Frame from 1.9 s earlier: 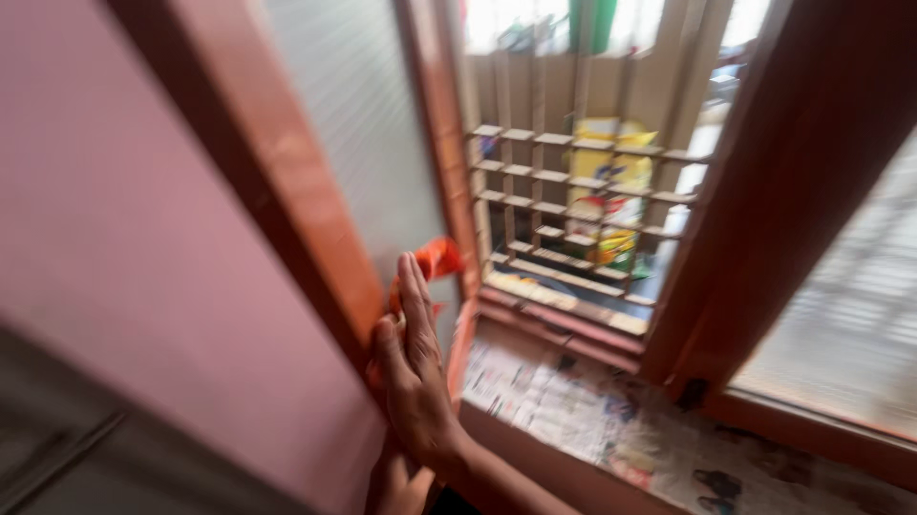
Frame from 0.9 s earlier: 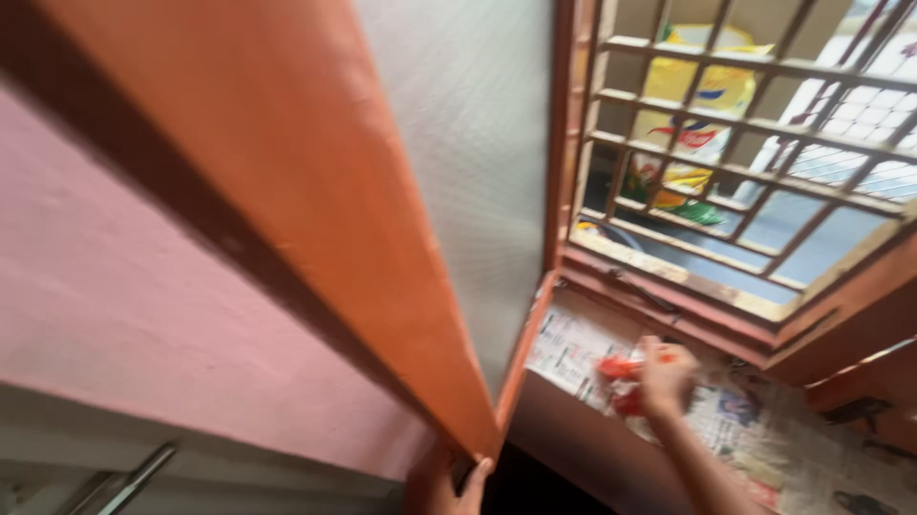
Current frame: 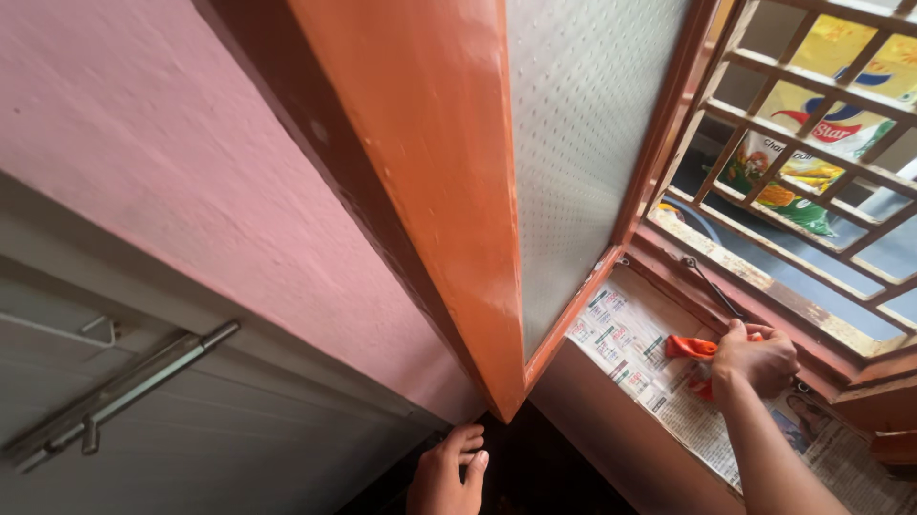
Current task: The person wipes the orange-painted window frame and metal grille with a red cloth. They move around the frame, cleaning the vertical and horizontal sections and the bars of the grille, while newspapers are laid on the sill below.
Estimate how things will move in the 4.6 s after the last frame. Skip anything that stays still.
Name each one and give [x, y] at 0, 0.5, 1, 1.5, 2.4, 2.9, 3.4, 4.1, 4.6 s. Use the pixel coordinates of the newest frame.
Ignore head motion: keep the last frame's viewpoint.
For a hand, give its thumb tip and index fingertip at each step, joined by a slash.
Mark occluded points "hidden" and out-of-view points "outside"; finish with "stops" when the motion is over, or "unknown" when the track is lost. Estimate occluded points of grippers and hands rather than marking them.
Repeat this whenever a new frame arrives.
red cloth: [695, 359] [688, 349] [736, 293] [700, 334] [622, 61] [643, 25] [351, 95] outside outside
orange-framed frosted glass window shutter: [545, 164] [545, 164] [545, 164] [524, 189] [543, 199] [556, 169] [546, 138] [490, 119] [484, 128]
metal window stay hook: [718, 292] [710, 284] [699, 259] [705, 266] stops
left hand: [482, 456]/[479, 427] [472, 459]/[470, 432] [472, 454]/[462, 424] [509, 420]/[502, 404] [495, 351]/[481, 368] [378, 338]/[449, 289] [371, 324]/[425, 288] [353, 332]/[432, 290] [358, 354]/[440, 324]
right hand: [738, 327]/[745, 337] [735, 324]/[740, 328] [773, 277]/[783, 272] [753, 321]/[725, 314] [595, 92]/outside [455, 306]/[468, 90] [301, 295]/[189, 242] outside outside

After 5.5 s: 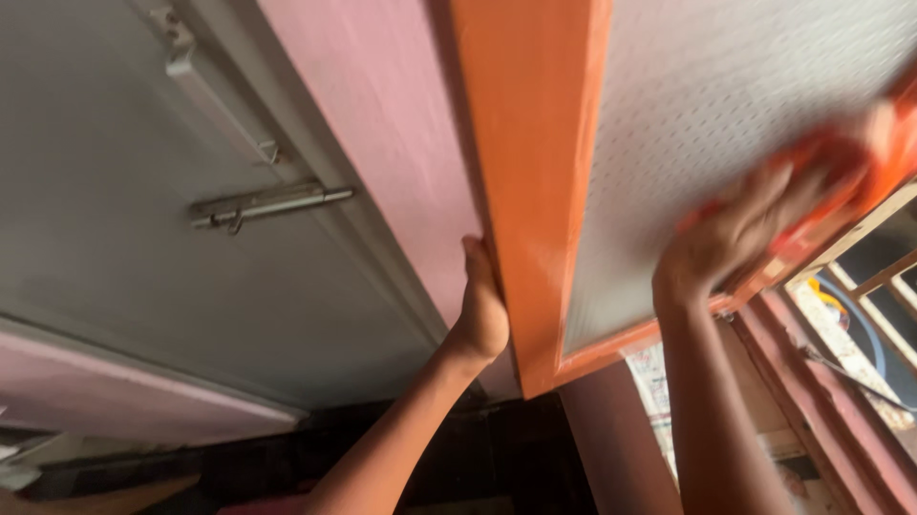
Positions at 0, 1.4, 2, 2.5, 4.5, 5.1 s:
red cloth: [817, 179] [589, 326] [670, 330] [710, 320] outside [776, 320]
orange-framed frosted glass window shutter: [652, 143] [598, 291] [573, 312] [619, 272] [665, 230] [677, 196]
left hand: [467, 238]/[537, 270] [487, 258]/[563, 242] [482, 264]/[549, 232] [505, 308]/[552, 328] [520, 329]/[573, 340] [517, 328]/[575, 332]
right hand: [775, 178]/[846, 159] [552, 340]/[577, 316] [635, 342]/[661, 323] [684, 314]/[715, 307] [895, 321]/[901, 316] [774, 339]/[804, 353]

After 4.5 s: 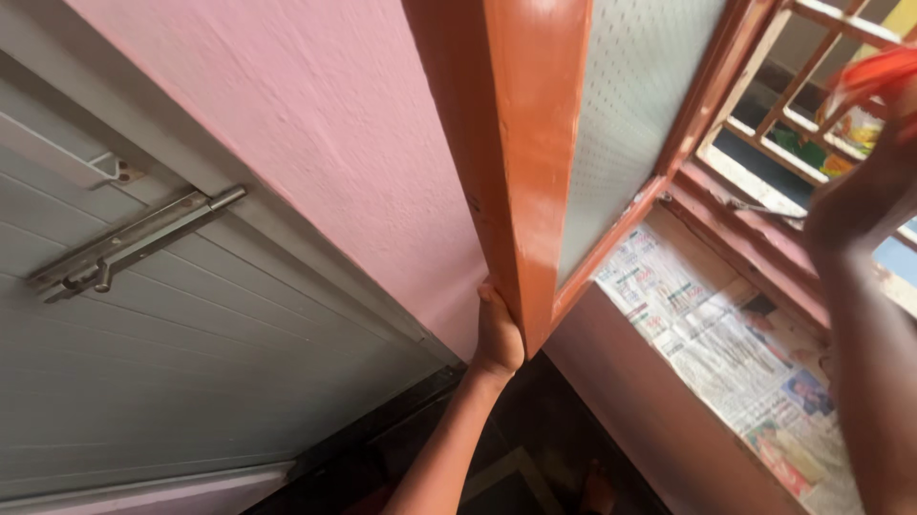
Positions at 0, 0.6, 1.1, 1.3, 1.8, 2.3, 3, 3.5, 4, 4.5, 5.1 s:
red cloth: [874, 83] [712, 197] [744, 182] [782, 183] [648, 226] [604, 295] [602, 294] [683, 175] outside hidden hidden
orange-framed frosted glass window shutter: [602, 129] [606, 83] [597, 107] [612, 109] [600, 124] [610, 141] [649, 107] [665, 45] hidden hidden hidden
left hand: [483, 292]/[540, 284] [481, 292]/[542, 274] [477, 299]/[541, 283] [487, 297]/[544, 271] [482, 302]/[531, 266] [480, 300]/[534, 286] [509, 312]/[557, 278] [516, 323]/[563, 279] outside unknown
right hand: [832, 155]/[835, 148] [715, 216]/[745, 219] [766, 206]/[766, 210] [783, 193]/[792, 189] [609, 243]/[645, 214] [558, 330]/[588, 293] [562, 347]/[580, 311] [625, 294]/[645, 208] [614, 101]/outside unknown

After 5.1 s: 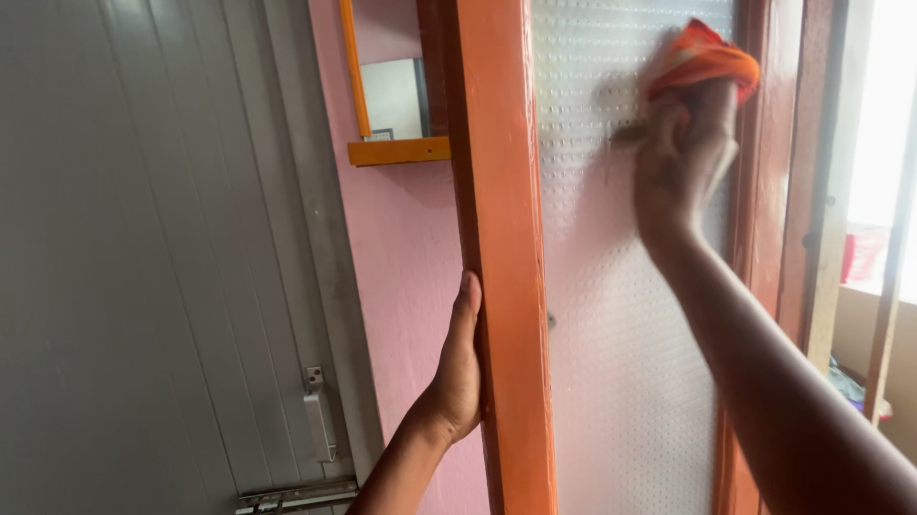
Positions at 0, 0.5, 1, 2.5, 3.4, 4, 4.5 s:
red cloth: [699, 69] [559, 514] [743, 326] outside outside outside outside
orange-framed frosted glass window shutter: [609, 257] [580, 308] [599, 340] [587, 487] outside outside outside
left hand: [468, 279]/[532, 307] [443, 352]/[499, 358] [453, 431]/[518, 459] [452, 468]/[509, 468] outside outside outside
right hand: [673, 101]/[716, 61] [523, 445]/[519, 401] [703, 317]/[708, 302] outside outside outside outside

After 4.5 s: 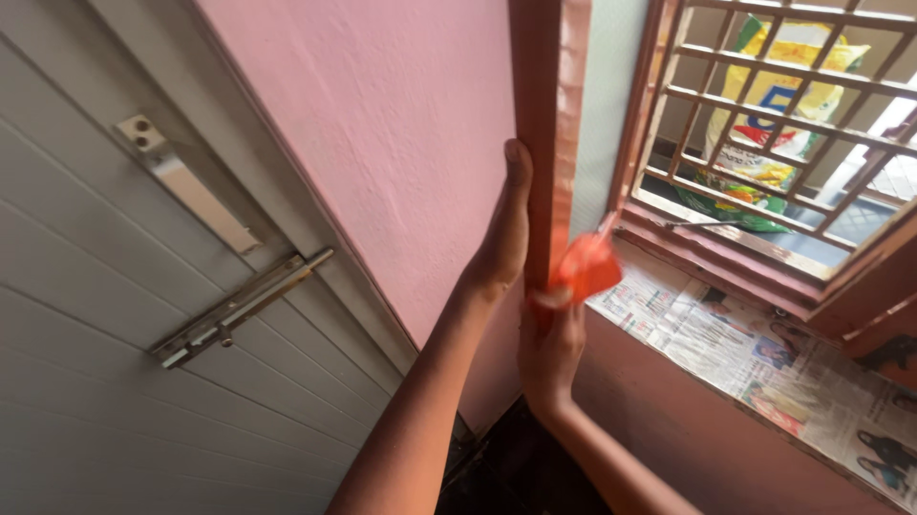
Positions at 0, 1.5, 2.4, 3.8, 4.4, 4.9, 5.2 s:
red cloth: [583, 272] [614, 195] [607, 181] outside outside [653, 88] outside
orange-framed frosted glass window shutter: [587, 122] [575, 112] [580, 104] [583, 90] [567, 78] [583, 48] [651, 3]
left hand: [508, 149]/[541, 155] [505, 221]/[537, 228] [499, 219]/[521, 193] [512, 217]/[529, 196] [501, 211]/[521, 185] [499, 210]/[533, 197] [523, 151]/[536, 120]
right hand: [530, 305]/[546, 291] [615, 195]/[603, 189] [616, 204]/[600, 181] [600, 83]/[616, 38] [617, 32]/outside [658, 93]/[654, 83] outside

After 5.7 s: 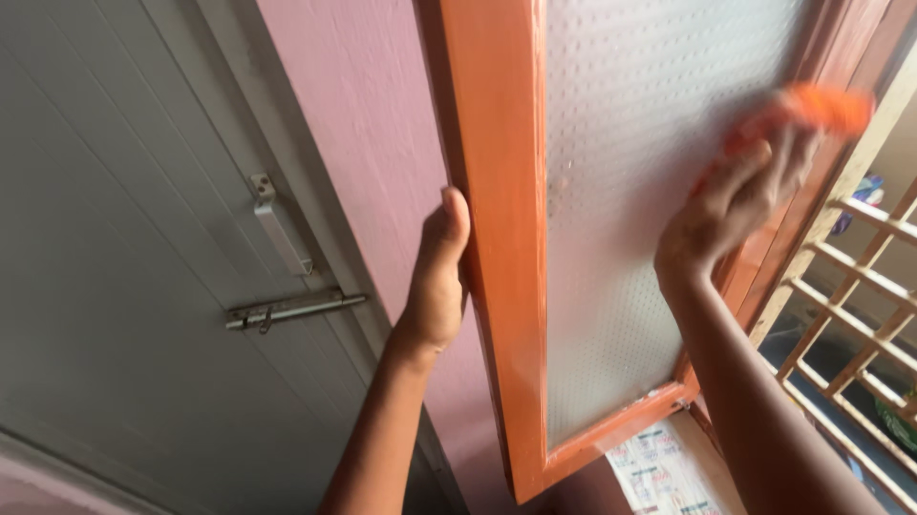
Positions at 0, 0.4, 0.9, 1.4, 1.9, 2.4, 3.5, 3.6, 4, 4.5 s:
red cloth: [802, 117] [475, 36] [424, 49] [478, 329] [557, 236] [683, 191] [571, 418] [556, 425] [551, 409] outside
orange-framed frosted glass window shutter: [616, 215] [630, 213] [606, 202] [585, 194] [605, 239] [565, 248] [557, 295] [553, 295] [540, 289] [588, 304]
left hand: [448, 193]/[498, 230] [412, 91]/[492, 65] [420, 128]/[475, 99] [449, 191]/[513, 202] [483, 279]/[524, 280] [492, 275]/[517, 302] [493, 296]/[517, 310] [493, 303]/[514, 313] [500, 353]/[506, 326] [556, 389]/[554, 341]
right hand: [754, 151]/[792, 114] [520, 57]/outside [422, 148]/[395, 105] [461, 360]/[458, 341] [514, 299]/[534, 256] [642, 244]/[675, 212] [562, 417]/[578, 409] [539, 423]/[557, 417] [521, 431]/[526, 425] outside

